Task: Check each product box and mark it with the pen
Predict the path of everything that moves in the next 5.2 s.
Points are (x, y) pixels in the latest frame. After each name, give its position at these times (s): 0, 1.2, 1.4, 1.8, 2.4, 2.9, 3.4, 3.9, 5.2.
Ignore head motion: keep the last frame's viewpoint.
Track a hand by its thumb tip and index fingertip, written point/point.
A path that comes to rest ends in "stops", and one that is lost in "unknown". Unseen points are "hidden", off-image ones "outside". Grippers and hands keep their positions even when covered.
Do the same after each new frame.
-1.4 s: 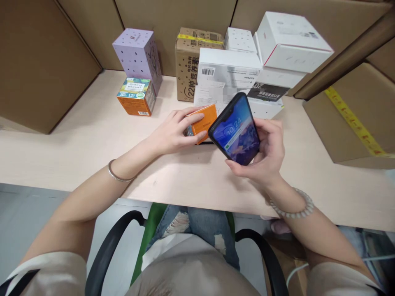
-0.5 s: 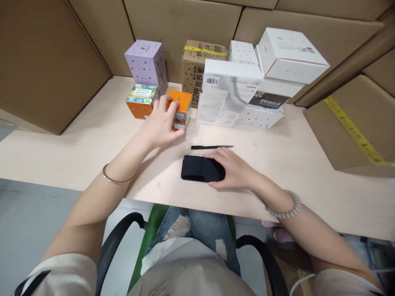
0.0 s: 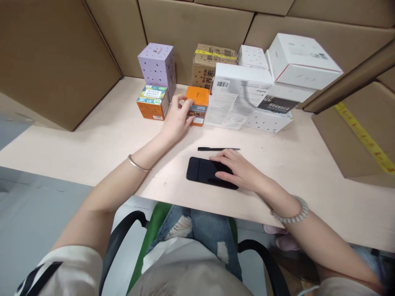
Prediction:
orange Binking box with colorful pictures: (153, 103) (213, 107) (234, 133) (227, 141) (225, 147) (219, 137) (224, 138) (222, 138) (226, 151)
black pen: (218, 149) (218, 149) hidden hidden hidden hidden hidden hidden (329, 159)
left hand: (190, 117)/(193, 101) (210, 142)/(202, 97) (223, 161)/(231, 125) (212, 159)/(219, 107) (219, 166)/(228, 119) (207, 145)/(210, 117) (210, 152)/(210, 117) (211, 154)/(216, 118) (213, 170)/(232, 145)
right hand: (213, 174)/(207, 161) (223, 153)/(217, 146) (235, 154)/(223, 152) (223, 160)/(232, 132) (220, 168)/(220, 143) (218, 165)/(223, 140) (232, 155)/(247, 128) (228, 153)/(243, 125) (265, 140)/(269, 147)

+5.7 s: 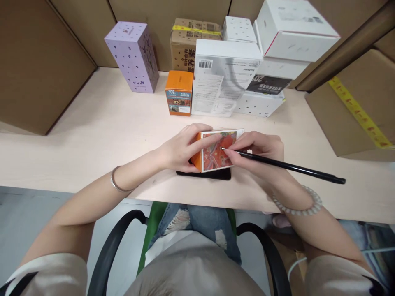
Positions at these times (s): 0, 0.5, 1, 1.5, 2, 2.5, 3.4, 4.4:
black smartphone: (205, 173) (205, 173) (205, 173) (205, 173) (200, 166) (198, 164) (213, 133) (213, 134)
orange Binking box with colorful pictures: (217, 150) (216, 147) (209, 135) (198, 120) (198, 120) (197, 120) (192, 123) (194, 122)
black pen: (283, 165) (271, 164) (238, 178) (209, 144) (204, 143) stops
left hand: (206, 169)/(220, 136) (206, 161)/(224, 142) (200, 151)/(212, 126) (194, 143)/(195, 102) (195, 142)/(194, 102) (195, 143)/(194, 102) (197, 145)/(198, 106) (196, 145)/(196, 105)
right hand: (224, 151)/(230, 155) (218, 151)/(224, 156) (225, 146)/(223, 151) (230, 143)/(222, 140) (208, 178)/(209, 153) (212, 170)/(201, 150) (218, 154)/(235, 119) (219, 154)/(236, 119)

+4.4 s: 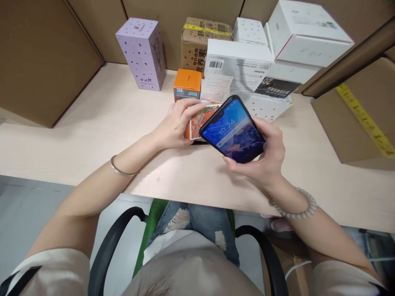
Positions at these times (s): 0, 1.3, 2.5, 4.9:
black smartphone: (233, 131) (196, 165) (198, 166) (205, 169)
orange Binking box with colorful pictures: (200, 122) (185, 48) (189, 45) (189, 45)
purple dotted box: (141, 53) (141, 53) (141, 59) (260, 103)
left hand: (201, 144)/(204, 104) (187, 64)/(182, 32) (157, 83)/(125, 62) (207, 161)/(213, 111)
right hand: (225, 154)/(246, 119) (205, 177)/(197, 154) (207, 177)/(197, 155) (232, 144)/(230, 121)

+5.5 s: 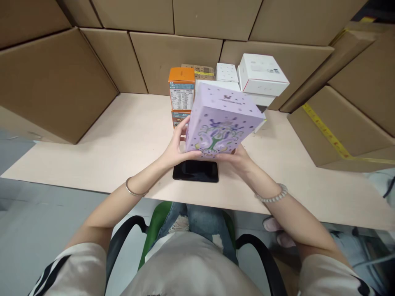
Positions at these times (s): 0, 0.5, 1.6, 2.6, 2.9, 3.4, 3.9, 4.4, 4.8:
purple dotted box: (221, 121) (204, 133) (195, 129) (206, 139) (208, 144) (208, 146) (191, 126) stops
black pen: hidden hidden (218, 151) (272, 153) (242, 161) (240, 155) (211, 156) (203, 150) (203, 150)
left hand: (199, 156)/(191, 119) (179, 125)/(188, 127) (185, 151)/(177, 114) (198, 170)/(203, 143) (203, 171)/(208, 152) (203, 173)/(209, 155) (193, 152)/(186, 125) stops
right hand: (214, 155)/(217, 132) (214, 155)/(231, 129) (227, 153)/(227, 157) (237, 147)/(239, 148) (217, 157)/(225, 157) (217, 159)/(223, 163) (229, 149)/(221, 150) (201, 184)/(200, 163) (209, 179)/(204, 163)

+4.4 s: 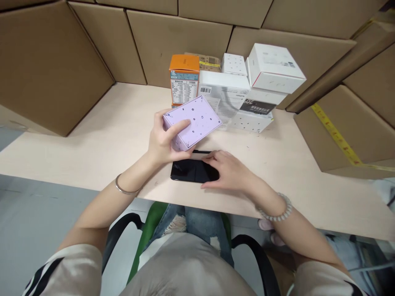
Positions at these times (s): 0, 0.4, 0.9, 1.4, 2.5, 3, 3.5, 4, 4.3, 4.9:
black smartphone: (195, 170) (198, 172) (216, 157) (243, 135) (195, 186) (191, 186) (194, 185) stops
purple dotted box: (191, 123) (191, 123) (197, 128) (200, 131) (196, 126) (204, 133) (212, 135) (252, 132) (263, 128) (267, 124)
black pen: (205, 152) (205, 152) (205, 152) (205, 152) (205, 152) (205, 152) (211, 165) (213, 164) (214, 162) (213, 160)
left hand: (194, 150)/(187, 122) (193, 150)/(186, 120) (197, 155)/(194, 127) (199, 161)/(199, 132) (196, 151)/(191, 123) (198, 154)/(191, 116) (206, 151)/(197, 108) (243, 142)/(245, 113) (248, 131)/(261, 113) (251, 124)/(266, 109)
right hand: (201, 185)/(200, 163) (209, 180)/(204, 164) unknown

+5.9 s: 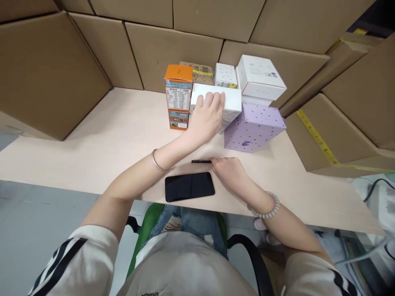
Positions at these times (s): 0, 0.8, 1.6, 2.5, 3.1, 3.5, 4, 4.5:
orange Binking box with colorful pictures: (179, 87) (179, 88) (163, 134) (169, 140) (173, 145) (180, 147) (189, 139) (186, 145)
black pen: (207, 161) (208, 161) (209, 158) (210, 157) (207, 153) (215, 150) hidden hidden
left hand: (218, 117)/(227, 93) (197, 105)/(182, 82) (160, 148)/(150, 119) (164, 146)/(160, 123) (170, 148)/(172, 130) (175, 153)/(176, 128) (163, 138)/(185, 126) (182, 157)/(184, 133)
right hand: (218, 164)/(215, 166) (219, 162)/(217, 164) (220, 160)/(216, 159) (219, 158)/(218, 159) (210, 157)/(209, 152) (188, 160)/(189, 141) (192, 158)/(203, 132) (190, 157)/(201, 138)

